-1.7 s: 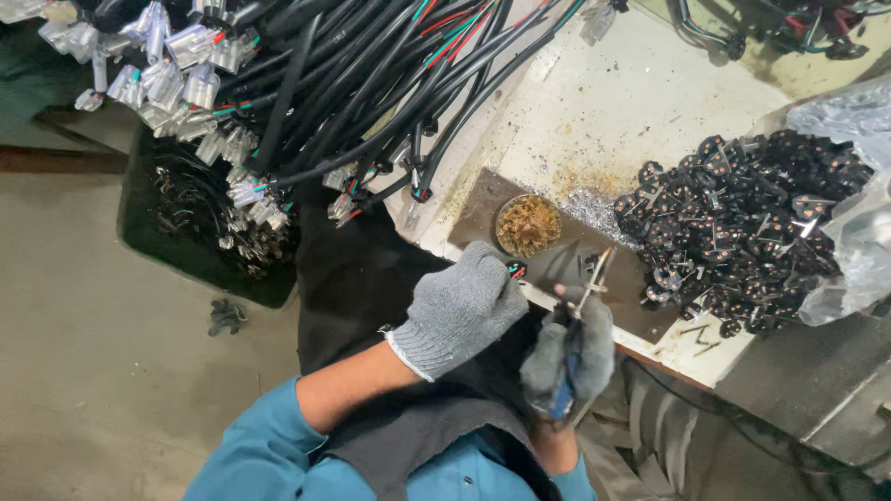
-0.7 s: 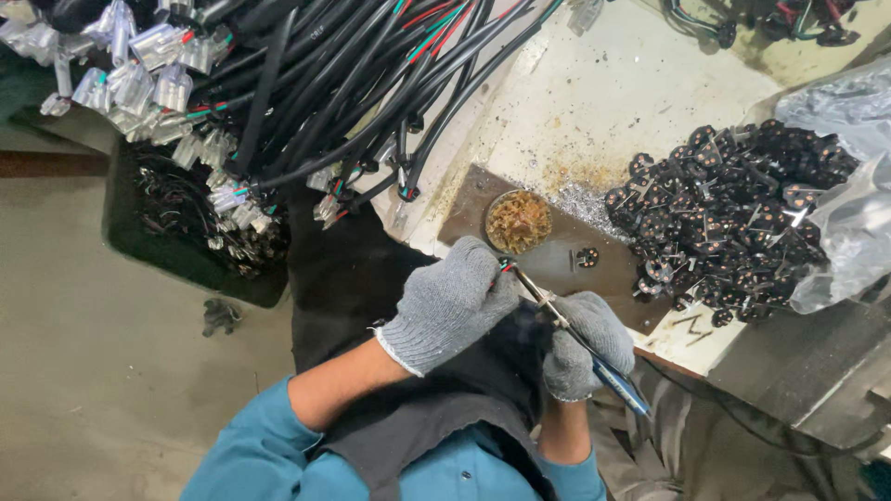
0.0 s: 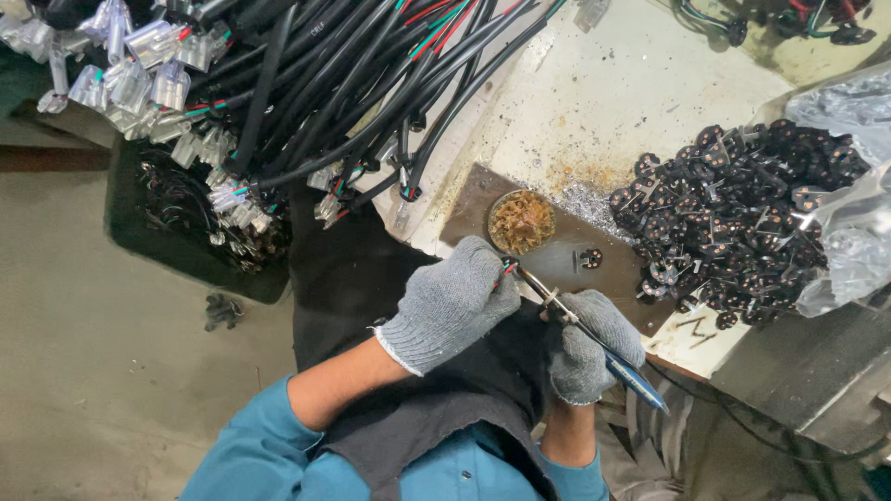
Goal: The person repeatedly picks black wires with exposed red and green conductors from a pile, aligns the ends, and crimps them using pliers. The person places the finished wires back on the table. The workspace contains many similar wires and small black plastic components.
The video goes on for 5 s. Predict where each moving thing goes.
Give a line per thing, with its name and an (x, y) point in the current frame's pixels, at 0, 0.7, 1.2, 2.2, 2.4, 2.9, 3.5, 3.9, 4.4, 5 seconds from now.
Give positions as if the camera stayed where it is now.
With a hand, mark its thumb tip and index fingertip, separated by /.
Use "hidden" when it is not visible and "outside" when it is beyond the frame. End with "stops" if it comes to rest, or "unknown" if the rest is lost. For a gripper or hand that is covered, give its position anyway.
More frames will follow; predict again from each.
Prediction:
blue-handled soldering iron: (590, 338) (587, 342) (583, 348) (555, 355) (551, 356) (679, 383) (600, 307) (642, 263) (614, 326) (625, 334)
black cable with round connector: (505, 269) (506, 269) (504, 270) (505, 269) (505, 269) (507, 267) (475, 249) (483, 244) (484, 251) (486, 256)
small round black connector: (590, 259) (590, 259) (590, 259) (590, 259) (590, 259) (590, 259) (585, 260) (540, 268) stops
left hand: (514, 284)/(492, 276) (514, 284)/(491, 276) (514, 286)/(493, 280) (513, 283)/(491, 275) (512, 284)/(490, 275) (509, 280)/(491, 273) (484, 261)/(462, 256) (491, 256)/(469, 252) (491, 265)/(469, 258) (494, 271)/(470, 265)
right hand: (567, 324)/(560, 301) (570, 333)/(565, 308) (563, 327)/(563, 305) (542, 331)/(544, 318) (539, 335)/(541, 320) (598, 323)/(617, 301) (578, 277)/(586, 268) (620, 242)/(654, 229) (575, 289)/(614, 286) (586, 299)/(633, 292)

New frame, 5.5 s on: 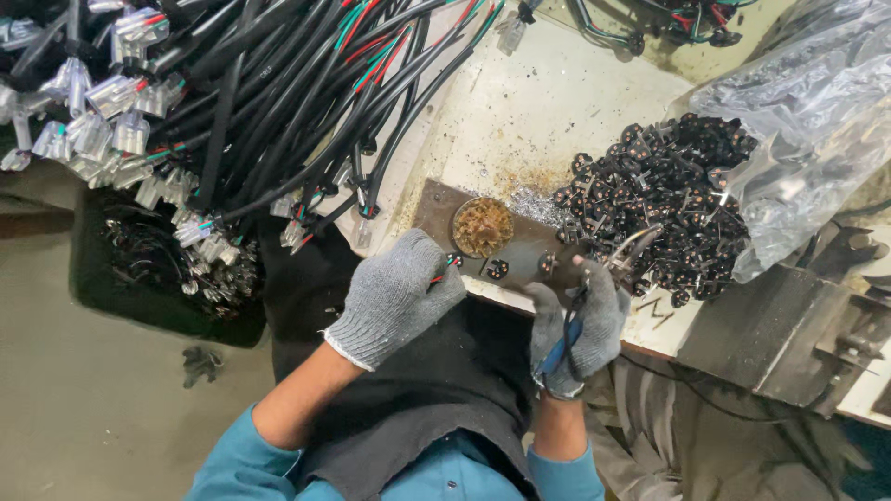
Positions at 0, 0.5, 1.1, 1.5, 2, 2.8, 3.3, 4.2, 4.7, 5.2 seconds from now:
blue-handled soldering iron: (585, 306) (614, 302) (580, 304) (553, 311) (490, 328) (531, 296) (602, 315) (555, 339) (536, 332) (555, 314)
black cable with red and green wires: hidden hidden hidden hidden hidden hidden hidden (496, 350) (480, 312) (484, 309)
small round black connector: hidden (584, 256) (565, 267) (531, 274) (519, 275) (527, 263) (532, 255) stops
left hand: (455, 276)/(433, 273) (457, 273)/(435, 270) (456, 275)/(434, 274) (455, 277)/(432, 278) (455, 277)/(435, 277) outside (387, 107)/(356, 90) (471, 346)/(479, 339) (464, 323)/(464, 314) (471, 309)/(474, 319)
right hand: (541, 279)/(583, 268) (601, 266)/(631, 257) (554, 282)/(592, 275) (536, 281)/(550, 270) (512, 296)/(519, 278) (518, 275)/(537, 258) (586, 302)/(597, 279) (514, 325)/(548, 297) (492, 321)/(533, 292) (500, 324)/(548, 285)

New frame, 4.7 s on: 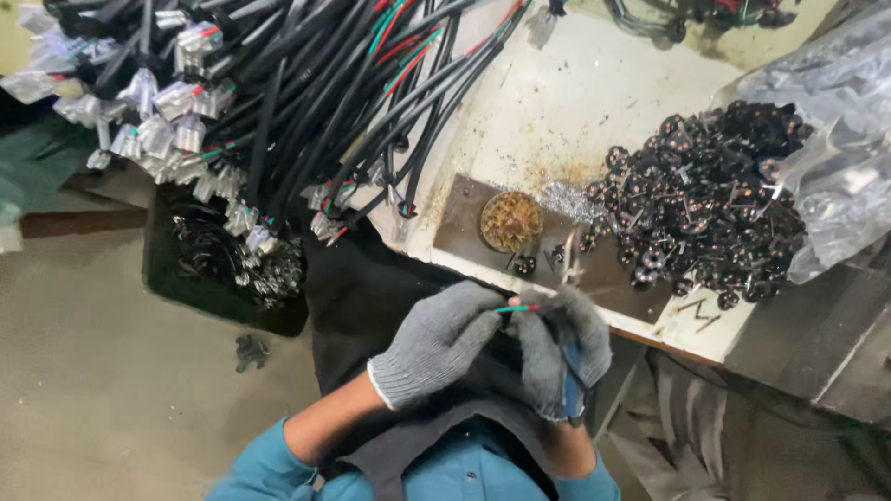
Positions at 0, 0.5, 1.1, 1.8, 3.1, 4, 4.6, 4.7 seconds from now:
blue-handled soldering iron: (568, 331) (588, 313) (577, 313) (578, 321) (598, 309) (538, 305) (604, 343) (594, 345)
black cable with red and green wires: (510, 309) (514, 306) (514, 310) (499, 314) (483, 249) (483, 250) (496, 279) (500, 278)
left hand: (493, 319)/(493, 310) (501, 305)/(504, 316) (500, 300)/(503, 305) (500, 327)/(486, 332) (481, 257)/(474, 247) (484, 259)/(474, 253) (502, 285)/(493, 274) (505, 286)/(496, 275)
right hand: (523, 319)/(565, 290) (530, 322)/(581, 284) (517, 310)/(567, 271) (520, 314)/(575, 279) (558, 285)/(612, 267) (514, 278)/(522, 263) (589, 323)/(590, 298) (580, 337)/(578, 309)

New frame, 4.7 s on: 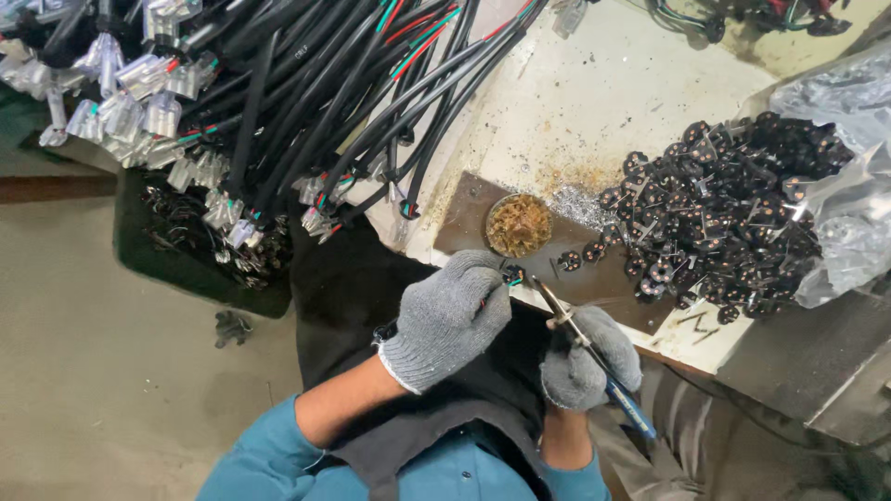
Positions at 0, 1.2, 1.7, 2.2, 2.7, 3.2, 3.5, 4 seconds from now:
blue-handled soldering iron: (592, 355) (588, 350) (580, 359) (586, 356) (583, 351) (567, 357) (567, 356) (583, 357)
right hand: (579, 347)/(577, 316) (562, 338)/(559, 318) (558, 338)/(557, 324) (564, 343)/(571, 316) (561, 330)/(559, 312) (553, 333)/(551, 315) (545, 335)/(553, 318) (561, 342)/(569, 317)

